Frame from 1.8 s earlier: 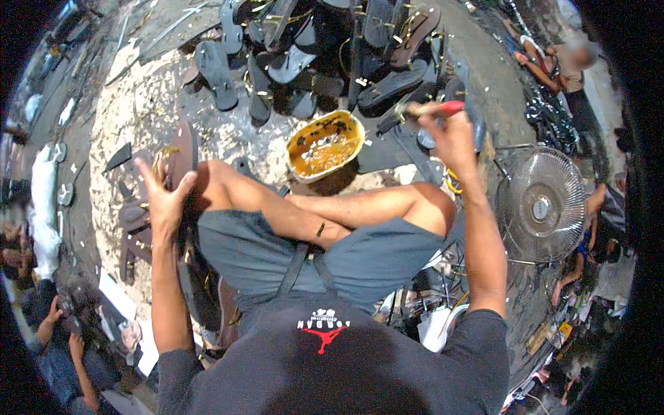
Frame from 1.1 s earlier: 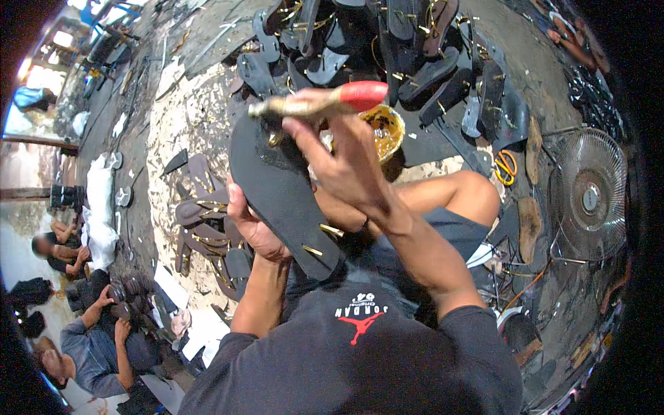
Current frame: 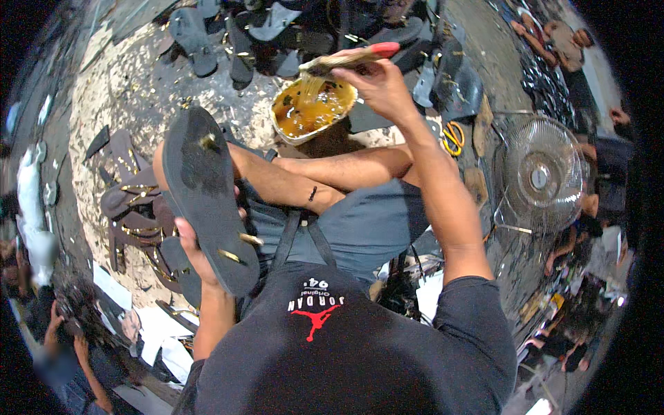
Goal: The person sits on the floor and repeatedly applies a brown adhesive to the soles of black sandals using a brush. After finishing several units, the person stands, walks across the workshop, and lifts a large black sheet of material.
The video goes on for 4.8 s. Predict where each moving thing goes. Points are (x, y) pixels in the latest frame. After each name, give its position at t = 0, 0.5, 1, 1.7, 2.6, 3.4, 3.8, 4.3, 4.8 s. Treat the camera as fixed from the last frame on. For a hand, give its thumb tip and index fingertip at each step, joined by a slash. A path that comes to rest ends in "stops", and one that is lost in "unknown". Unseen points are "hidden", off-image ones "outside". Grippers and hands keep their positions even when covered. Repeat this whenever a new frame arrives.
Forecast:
red-tipped glue brush: (348, 60) (331, 98) (301, 75) (328, 106) (450, 122) (330, 75) (458, 54) (284, 89) (279, 142)
black-soled sandal with gold straps: (210, 199) (244, 103) (256, 113) (268, 92) hidden hidden hidden hidden hidden
black-soled sandal with gold straps: hidden hidden hidden hidden hidden (150, 206) (163, 170) (260, 219) (251, 213)
left hand: (173, 218)/(213, 184) (190, 105)/(238, 79) (199, 99)/(246, 75) (220, 78)/(279, 74) (95, 136)/(124, 159) (131, 206)/(136, 198) (183, 158)/(150, 120) (190, 174)/(231, 145) (178, 168)/(231, 128)
right hand: (338, 74)/(337, 60) (298, 128)/(297, 103) (280, 112)/(289, 90) (300, 138)/(302, 111) (441, 127)/(433, 129) (331, 87)/(333, 74) (441, 51)/(436, 43) (256, 125)/(261, 94) (257, 175)/(257, 149)

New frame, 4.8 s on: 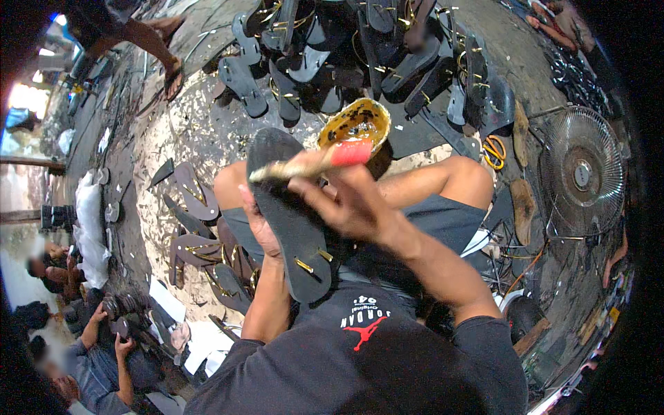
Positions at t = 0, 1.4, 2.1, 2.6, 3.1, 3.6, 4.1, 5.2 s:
red-tipped glue brush: (309, 163) (333, 114) (480, 167) (468, 134) (364, 113) (398, 114) (441, 59) (372, 134)
black-soled sandal with gold straps: (288, 216) (283, 148) (413, 81) (424, 66) (434, 53) (443, 41) stops
black-soled sandal with gold straps: hidden hidden hidden hidden (193, 190) (179, 224) (255, 202) (331, 217)
left hand: (236, 188)/(275, 156) (248, 153)/(283, 132) (392, 60)/(421, 72) (168, 112)/(191, 128) (195, 193)/(197, 195) (147, 208)/(147, 196) (273, 197)/(224, 169) (299, 245)/(323, 199)
right hand: (295, 189)/(293, 169) (315, 146)/(311, 123) (458, 175)/(458, 157) (460, 135)/(458, 123) (368, 124)/(369, 115) (400, 114)/(401, 105) (435, 63)/(431, 57) (346, 146)/(349, 127)

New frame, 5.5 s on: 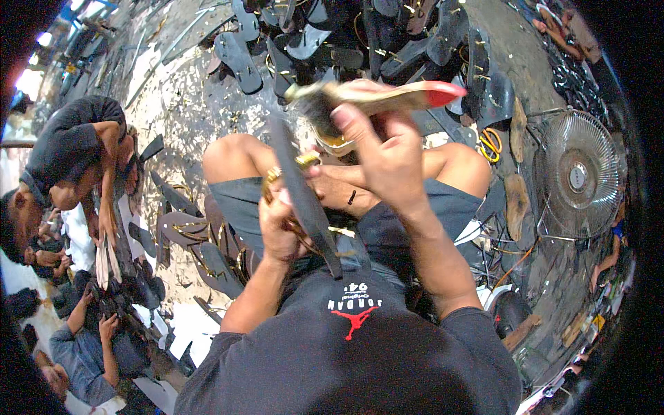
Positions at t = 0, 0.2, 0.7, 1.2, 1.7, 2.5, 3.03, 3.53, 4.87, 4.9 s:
red-tipped glue brush: (371, 100) (379, 97) (336, 167) (333, 143) (343, 110) (336, 65) (307, 156) (358, 45) (426, 61) (428, 65)
black-soled sandal with gold straps: (303, 197) (275, 195) (290, 211) (293, 216) (276, 207) (286, 104) (272, 84) (309, 93) hidden hidden
left hand: (290, 193)/(298, 150) (270, 176)/(283, 144) (226, 185)/(271, 156) (236, 195)/(288, 167) (249, 226)/(275, 200) (235, 104)/(282, 80) (239, 77)/(279, 65) (264, 78)/(301, 65) (183, 213)/(186, 221) (191, 211)/(194, 218)
right hand: (342, 112)/(344, 92) (349, 109)/(353, 86) (306, 193)/(298, 175) (310, 170)/(313, 150) (350, 115)/(350, 105) (310, 89)/(305, 68) (293, 161)/(288, 136) (332, 105)/(327, 73) (427, 69)/(424, 68) (414, 72)/(415, 70)

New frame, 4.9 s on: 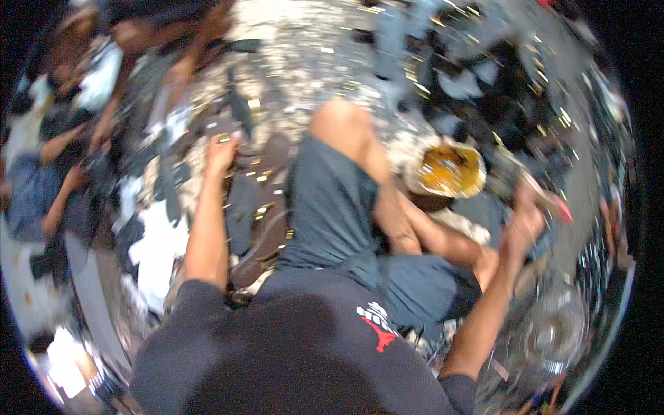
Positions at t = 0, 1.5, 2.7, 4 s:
red-tipped glue brush: (531, 187) (501, 164) (486, 150) (505, 146)
black-soled sandal with gold straps: (225, 135) (376, 203) (405, 107) (425, 122)
left hand: (237, 131)/(232, 139) (361, 148)/(415, 153) (375, 91)/(449, 100) (412, 102)/(453, 118)
right hand: (521, 185)/(518, 180) (470, 164)/(480, 147) (455, 153)/(470, 135) (482, 145)/(489, 131)

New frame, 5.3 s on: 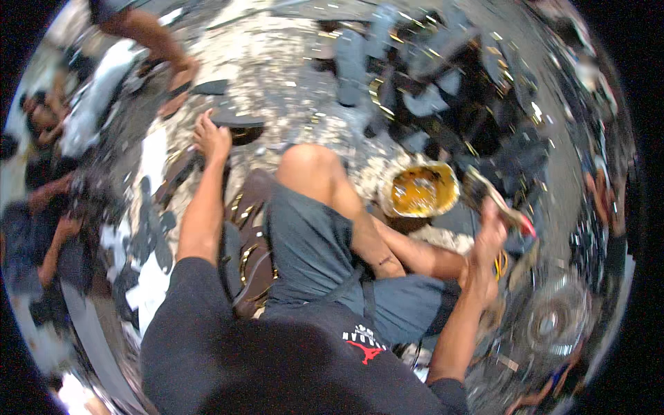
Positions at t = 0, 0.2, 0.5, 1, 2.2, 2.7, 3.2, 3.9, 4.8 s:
red-tipped glue brush: (496, 202) (427, 172) (435, 169) (541, 204) (447, 172) (443, 158) (446, 227) (465, 173) (462, 250)
black-soled sandal with gold straps: (234, 124) (215, 107) (229, 174) (276, 186) (364, 254) (301, 226) (380, 161) (395, 197) (422, 167)
left hand: (220, 130)/(209, 111) (209, 118)/(207, 100) (225, 157)/(217, 117) (301, 190)/(270, 140) (340, 226)/(392, 220) (277, 233)/(323, 220) (353, 138)/(400, 141) (368, 157)/(414, 167) (410, 136)/(427, 147)
right hand: (491, 201)/(488, 193) (426, 182)/(432, 173) (429, 175)/(434, 163) (536, 206)/(535, 195) (425, 185)/(431, 171) (434, 170)/(442, 157) (420, 229)/(427, 213) (433, 201)/(445, 173) (440, 259)/(444, 240)

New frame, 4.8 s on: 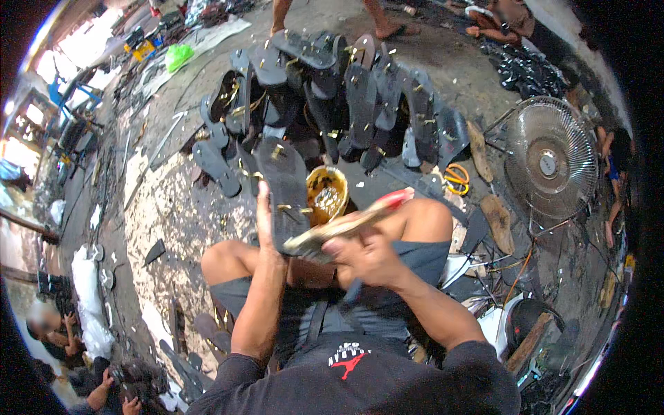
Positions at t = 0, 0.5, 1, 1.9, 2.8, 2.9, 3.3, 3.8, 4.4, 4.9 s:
red-tipped glue brush: (348, 224) (442, 173) (376, 139) (380, 125) (270, 226) (270, 191) (313, 197) (360, 141) (239, 191) (299, 253)
black-soled sandal with gold straps: (174, 316) (174, 322) (174, 325) (196, 284) (252, 291) (262, 300) (265, 308) (217, 240) (235, 240) (248, 216)
left hand: (262, 183)/(287, 175) (217, 139)/(231, 140) (165, 323)/(152, 326) (211, 281)/(187, 251) (212, 268)/(239, 239) (218, 283)/(259, 250) (241, 323)/(277, 302) (203, 237)/(233, 216) (205, 228)/(230, 202) (225, 206)/(257, 193)
right hand: (330, 247)/(325, 230) (433, 175)/(430, 167) (371, 146)/(369, 139) (362, 127)/(364, 125) (260, 255)/(252, 240) (261, 215)/(258, 204) (318, 202)/(316, 196) (340, 147)/(338, 144) (239, 215)/(228, 197) (293, 276)/(281, 258)

